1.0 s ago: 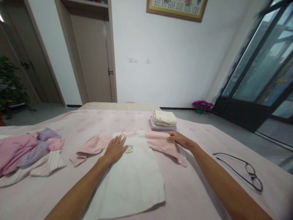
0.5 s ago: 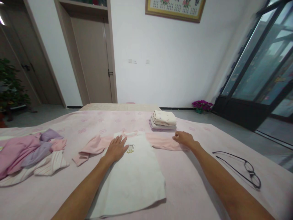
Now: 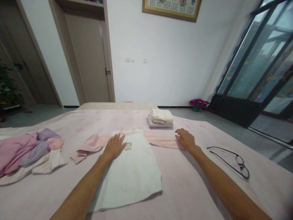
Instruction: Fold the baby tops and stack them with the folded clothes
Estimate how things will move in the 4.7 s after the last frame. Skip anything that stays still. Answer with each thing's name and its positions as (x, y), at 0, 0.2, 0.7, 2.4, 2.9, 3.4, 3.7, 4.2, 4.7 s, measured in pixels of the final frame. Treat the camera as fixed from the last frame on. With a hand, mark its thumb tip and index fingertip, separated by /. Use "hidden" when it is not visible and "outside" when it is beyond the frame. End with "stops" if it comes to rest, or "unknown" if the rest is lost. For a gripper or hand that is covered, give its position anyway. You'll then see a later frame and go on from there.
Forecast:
left hand: (126, 143)/(124, 136) (126, 143)/(124, 136) (125, 143)/(124, 136) (53, 156)/(62, 148) (84, 147)/(79, 149) unknown
right hand: (177, 136)/(176, 133) (162, 151)/(161, 147) (161, 181)/(152, 170) (136, 136)/(138, 130) stops

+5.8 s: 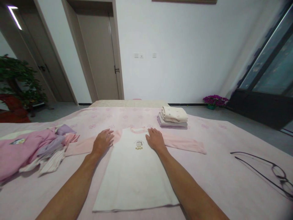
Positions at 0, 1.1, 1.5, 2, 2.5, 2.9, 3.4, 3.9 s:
left hand: (114, 138)/(116, 136) (116, 140)/(116, 142) (119, 144)/(119, 145) (115, 136)/(116, 139) (122, 144)/(123, 136) (122, 143)/(123, 136) stops

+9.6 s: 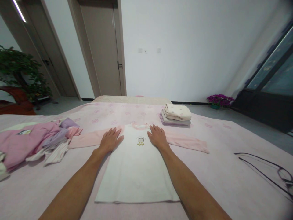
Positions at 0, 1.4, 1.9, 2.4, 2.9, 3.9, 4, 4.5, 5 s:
left hand: (122, 137)/(120, 130) (96, 133)/(95, 135) (99, 130)/(98, 130) (103, 130)/(101, 131) (105, 130)/(104, 131) (103, 130)/(102, 131) (104, 129)/(103, 130) (119, 127)/(118, 127) (133, 134)/(133, 128)
right hand: (149, 132)/(150, 126) (149, 133)/(150, 127) (149, 133)/(150, 127) (149, 133)/(150, 127) (149, 133)/(150, 127) (150, 133)/(150, 127) (150, 133)/(150, 127) (140, 132)/(138, 127) (130, 142)/(131, 128)

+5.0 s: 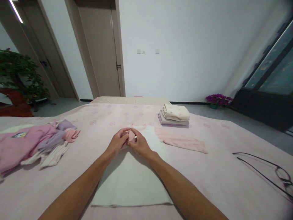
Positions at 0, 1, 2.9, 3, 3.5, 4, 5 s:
white baby top with pink sleeves: (135, 163) (141, 162) stops
left hand: (131, 135)/(131, 129) (129, 139)/(131, 135) (128, 132)/(130, 134) (129, 133)/(131, 135) (124, 131)/(125, 134) (127, 135)/(126, 128) (126, 134)/(126, 130)

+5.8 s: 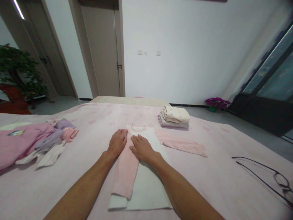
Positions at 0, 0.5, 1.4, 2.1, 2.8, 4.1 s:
left hand: (126, 136)/(128, 131) (132, 141)/(132, 134) (128, 138)/(128, 132) stops
right hand: (131, 148)/(130, 139) (132, 146)/(132, 140) (134, 144)/(135, 142) unknown

